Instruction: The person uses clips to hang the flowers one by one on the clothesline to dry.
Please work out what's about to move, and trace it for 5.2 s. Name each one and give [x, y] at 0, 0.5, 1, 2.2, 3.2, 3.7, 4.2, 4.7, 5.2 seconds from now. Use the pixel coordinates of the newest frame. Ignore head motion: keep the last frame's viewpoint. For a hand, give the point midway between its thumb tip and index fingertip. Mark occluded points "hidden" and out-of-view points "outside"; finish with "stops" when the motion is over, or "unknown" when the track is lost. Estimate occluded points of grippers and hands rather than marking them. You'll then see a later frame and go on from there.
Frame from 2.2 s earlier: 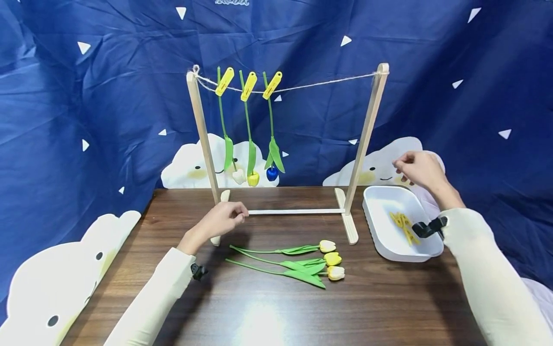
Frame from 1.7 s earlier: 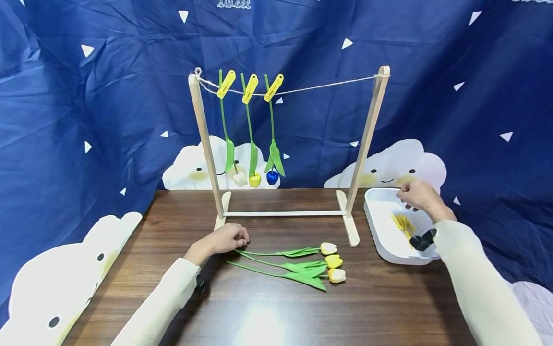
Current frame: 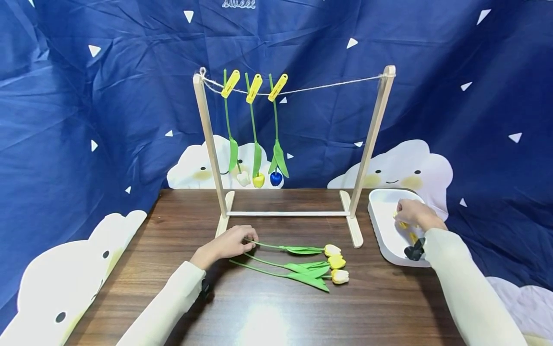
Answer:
cream tulip: [291, 249] [289, 239] [290, 227] [281, 211] [300, 165] [303, 146] [304, 137] [302, 136] [298, 138]
yellow clothespin: [399, 218] [398, 202] [392, 188] [362, 177] [329, 145] [322, 115] [317, 90] [307, 82] [302, 85]
left hand: [262, 243] [262, 233] [265, 220] [280, 190] [309, 140] [313, 117] [316, 106] [311, 104] [310, 104]
right hand: [407, 218] [404, 203] [395, 189] [364, 175] [332, 138] [329, 108] [327, 81] [318, 73] [311, 78]

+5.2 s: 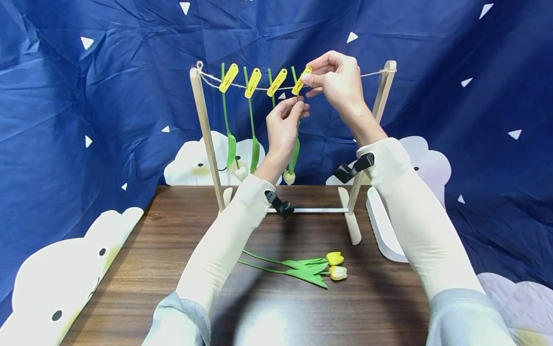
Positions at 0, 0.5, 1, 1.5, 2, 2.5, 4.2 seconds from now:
left hand: [309, 100] [310, 100] [304, 109] [289, 137] [274, 173] [265, 203] [251, 244]
right hand: [311, 73] [310, 68] [333, 68] [359, 91] [385, 121] [397, 153] unknown

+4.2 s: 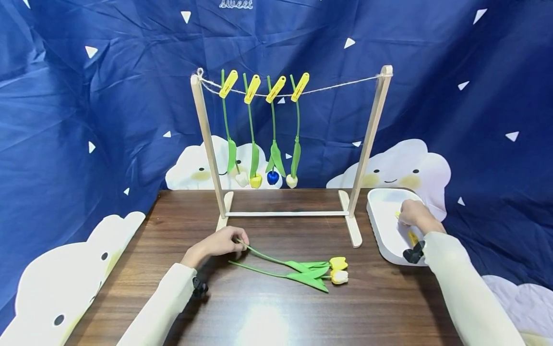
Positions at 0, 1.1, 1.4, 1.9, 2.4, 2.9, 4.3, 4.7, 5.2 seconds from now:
yellow tulip: [288, 263] [287, 247] [288, 239] [294, 224] [298, 207] [306, 181] [322, 138] stops
yellow clothespin: hidden [387, 196] [387, 187] [380, 166] [380, 145] [368, 130] [329, 83] [323, 84] [322, 86]
left hand: [252, 247] [263, 219] [272, 215] [286, 207] [295, 187] [313, 161] [334, 113] stops

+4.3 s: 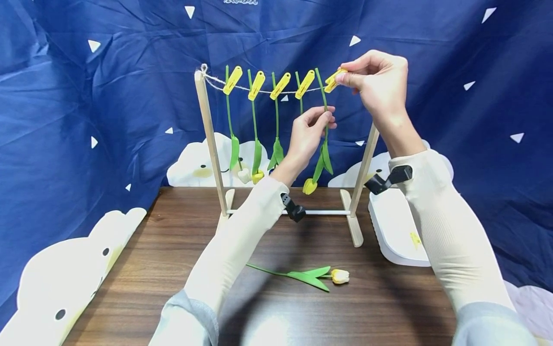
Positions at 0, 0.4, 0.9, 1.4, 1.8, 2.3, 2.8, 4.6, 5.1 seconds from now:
left hand: [339, 111] [338, 109] [335, 110] [334, 114] [326, 123] [307, 159] [284, 200] [248, 255] [252, 254]
right hand: [345, 71] [337, 71] [334, 73] [339, 69] [352, 84] [374, 126] [393, 161] [423, 238] [420, 233]

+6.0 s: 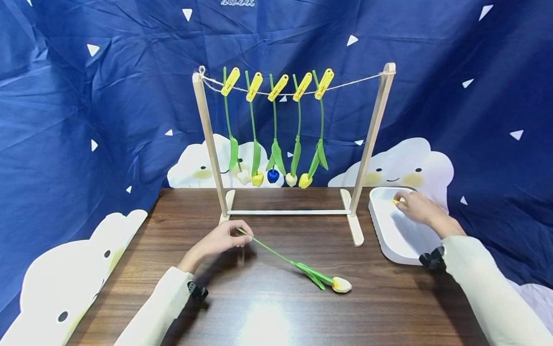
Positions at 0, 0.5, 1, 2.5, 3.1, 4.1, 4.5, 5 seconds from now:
white and yellow tulip: [294, 263] [296, 253] [295, 241] [324, 172] [342, 141] [343, 136] stops
yellow clothespin: [397, 202] [393, 196] [386, 193] [369, 128] [367, 76] [351, 80] stops
left hand: [258, 238] [263, 221] [271, 207] [340, 147] [359, 109] [357, 102] [357, 103] [355, 107]
right hand: [402, 202] [397, 199] [390, 193] [379, 124] [376, 73] [360, 71] [357, 71] [360, 65]

